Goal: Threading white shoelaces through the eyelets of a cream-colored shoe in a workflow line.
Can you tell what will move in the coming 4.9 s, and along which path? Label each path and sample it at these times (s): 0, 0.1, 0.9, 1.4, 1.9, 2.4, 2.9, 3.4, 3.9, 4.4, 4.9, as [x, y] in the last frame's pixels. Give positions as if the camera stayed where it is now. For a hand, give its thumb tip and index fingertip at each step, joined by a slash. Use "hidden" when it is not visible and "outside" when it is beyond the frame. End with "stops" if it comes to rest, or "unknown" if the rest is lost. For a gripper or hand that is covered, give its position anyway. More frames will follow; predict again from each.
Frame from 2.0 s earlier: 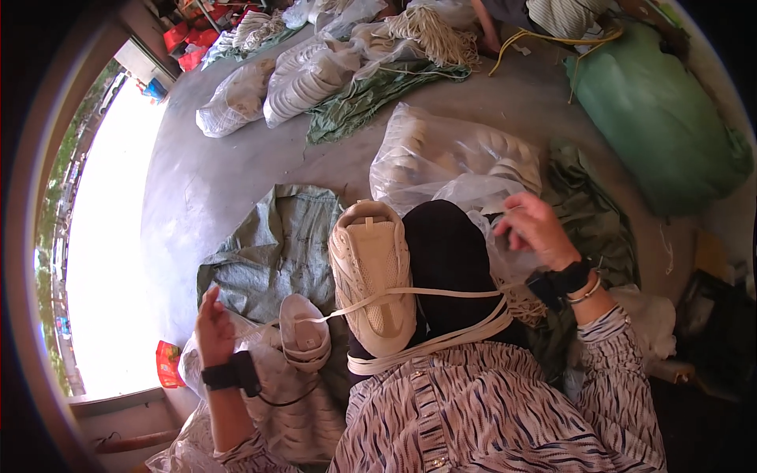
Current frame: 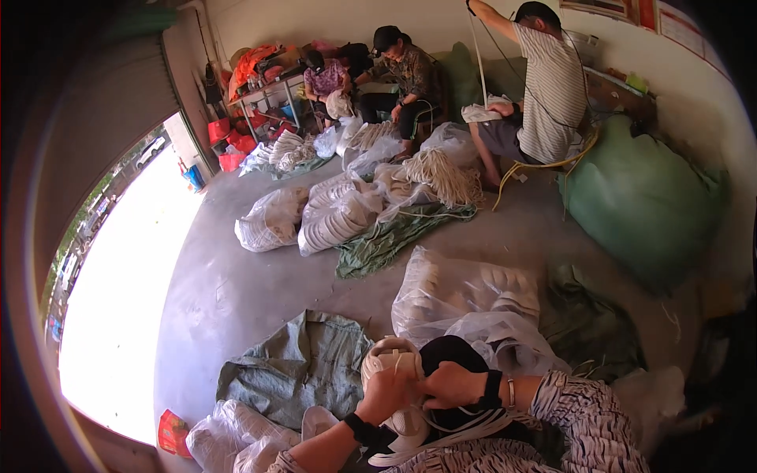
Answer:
white shoelace: [416, 393] [418, 388] [415, 399] [429, 397] [424, 397] [421, 406] [411, 402] [404, 401] [403, 402] [398, 408] [401, 391]
left hand: [412, 377]/[409, 377] [411, 389]/[410, 382] [410, 400]/[402, 401] [396, 358]/[403, 363] [377, 404]/[379, 404] [385, 411]/[388, 414] [394, 415]/[391, 423] [399, 414]/[395, 420] [399, 411]/[396, 417] [399, 405]/[386, 382] [402, 407]/[395, 399]
right hand: [430, 408]/[421, 391] [431, 409]/[420, 396] [423, 402]/[425, 397] [433, 364]/[434, 378] [499, 313]/[492, 321] [424, 380]/[424, 391] [406, 391]/[404, 401] [398, 394]/[405, 405] [400, 396]/[405, 406] [401, 404]/[405, 403] [404, 398]/[406, 395]

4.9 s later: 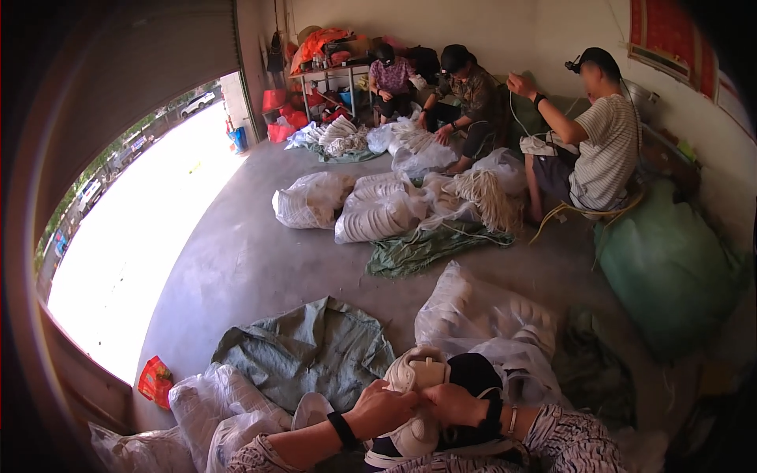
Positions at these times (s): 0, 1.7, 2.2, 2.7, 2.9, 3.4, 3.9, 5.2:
white shoelace: [416, 400] [457, 350] [537, 348] [522, 352] [477, 388] [434, 408] [428, 420] [434, 413]
left hand: [414, 416]/[409, 406] [422, 430]/[413, 381] [426, 405]/[424, 367] [470, 384]/[471, 390] [462, 395]/[466, 392] [401, 416]/[406, 413] [408, 418]/[406, 406] [408, 420]/[409, 410]
right hand: [418, 408]/[419, 405] [499, 249]/[489, 255] [628, 188]/[621, 173] [624, 218]/[608, 197] [474, 401]/[460, 390] [443, 414]/[442, 411] [438, 418]/[438, 411] [444, 412]/[447, 406]

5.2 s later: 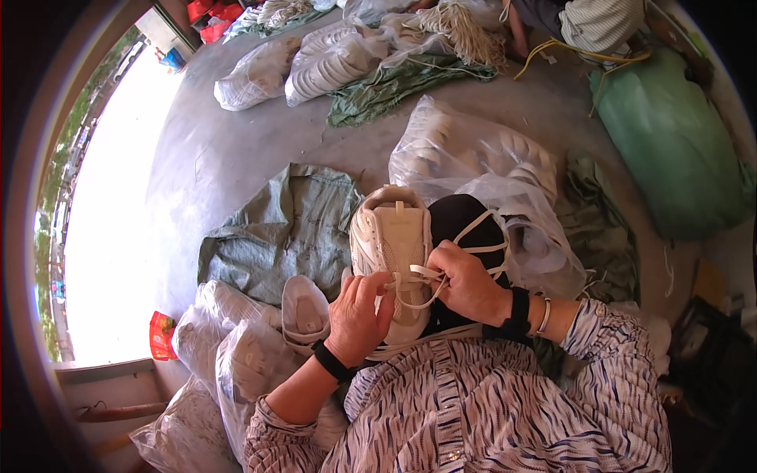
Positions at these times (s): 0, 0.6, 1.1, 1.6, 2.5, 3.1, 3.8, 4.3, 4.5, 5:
white shoelace: [419, 281] [417, 284] [422, 284] [399, 230] [400, 254] [403, 276] [400, 254] [408, 249] [416, 242] [414, 278]
left hand: [388, 295]/[386, 282] [394, 299]/[393, 290] [403, 292]/[405, 283] [407, 298]/[401, 288] [385, 289]/[382, 282] [390, 304]/[388, 293] [432, 320]/[428, 311] [419, 273]/[406, 265] [379, 262]/[391, 265] [198, 248]/[201, 240]
right hand: [431, 278]/[433, 271] [426, 286]/[428, 277] [426, 292]/[428, 280] [401, 177]/[419, 203] [421, 264]/[430, 261] [426, 287]/[423, 279] [385, 210]/[431, 227] [403, 267]/[419, 233] [473, 214]/[488, 213] [649, 260]/[647, 252]

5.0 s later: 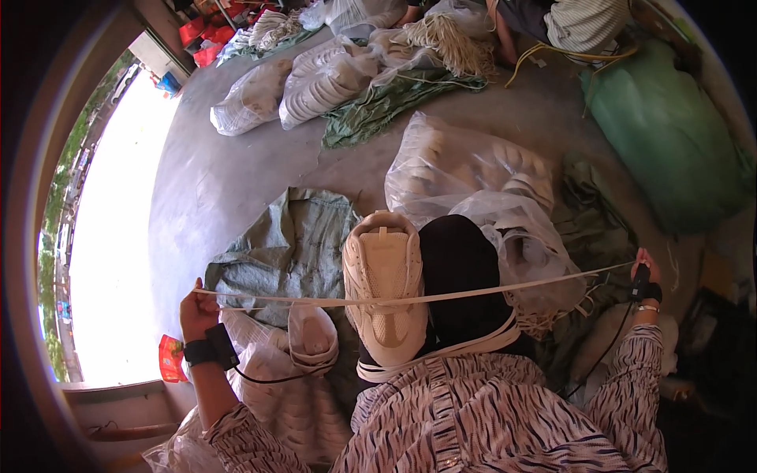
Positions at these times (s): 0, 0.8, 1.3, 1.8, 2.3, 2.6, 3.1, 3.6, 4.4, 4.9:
white shoelace: [408, 300] [469, 310] [369, 309] [380, 307] [393, 294] [395, 300] [385, 291] [397, 305] [395, 306] [377, 304]
left hand: [197, 283]/[199, 275] [379, 315]/[377, 320] [172, 359]/[182, 366] [219, 330]/[232, 336] [373, 305]/[377, 310] [390, 302]/[382, 310] [370, 292]/[377, 300] [367, 316]/[372, 315] [373, 309]/[368, 318] [373, 313]/[368, 316]
right hand: [643, 253]/[640, 246] [669, 281]/[666, 282] [427, 284]/[425, 282] [425, 294]/[429, 292] [419, 297]/[422, 293] [424, 292]/[423, 284] [406, 284]/[407, 281] [398, 272]/[390, 273] [395, 281]/[395, 287] [378, 295]/[375, 300]

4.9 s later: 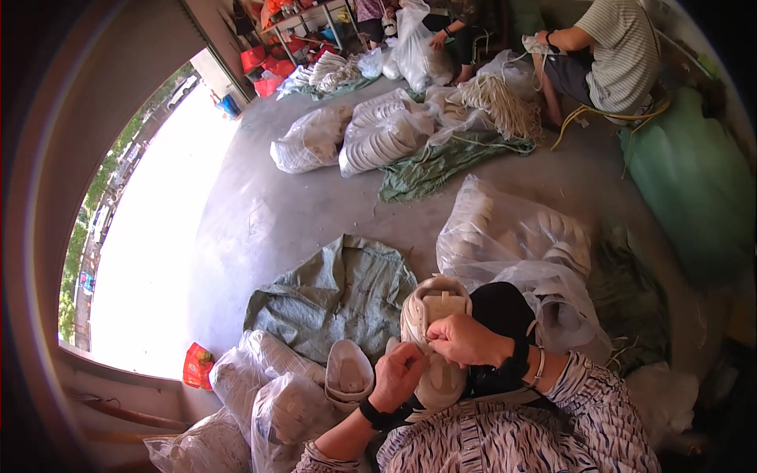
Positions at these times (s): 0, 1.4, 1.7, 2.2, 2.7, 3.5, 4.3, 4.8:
white shoelace: [431, 352] [443, 332] [438, 342] [431, 359] [454, 344] [458, 345] [438, 350] [433, 348]
left hand: [425, 359]/[419, 361] [438, 334]/[441, 323] [468, 323]/[482, 302] [337, 277]/[356, 289] [294, 322]/[299, 324] [432, 351]/[425, 346] [398, 343]/[399, 347] [380, 316]/[382, 316]
right hand: [433, 345]/[429, 348] [444, 324]/[445, 319] [449, 353]/[449, 351] [499, 309]/[496, 316] [616, 265]/[615, 260] [527, 322]/[529, 325] [474, 351]/[473, 347] [472, 365]/[473, 357]

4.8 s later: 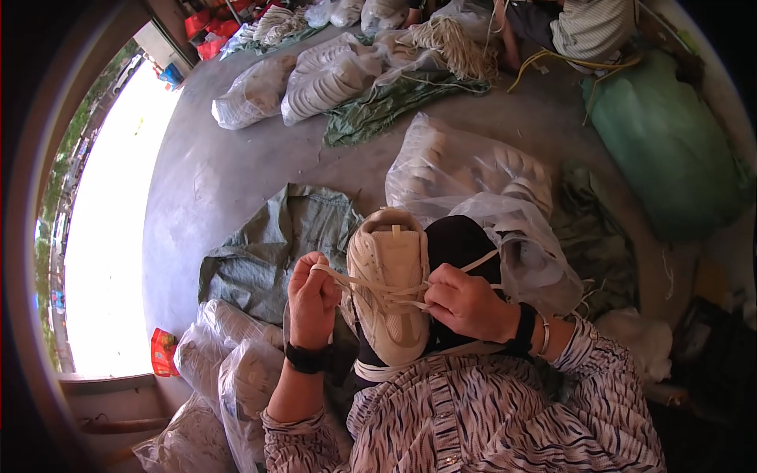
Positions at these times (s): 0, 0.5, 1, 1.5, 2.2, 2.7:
white shoelace: [384, 292] [383, 290] [380, 290] [396, 292] [404, 294] [393, 293]
left hand: [323, 262]/[324, 262] [314, 263]/[316, 262] [269, 272]/[271, 264] [326, 306]/[333, 310] [388, 302]/[385, 295] [345, 287]/[358, 295]
right hand: [431, 309]/[431, 299] [436, 295]/[432, 289] [444, 277]/[446, 272] [526, 265]/[518, 258] [430, 287]/[437, 283] [432, 286]/[437, 283]

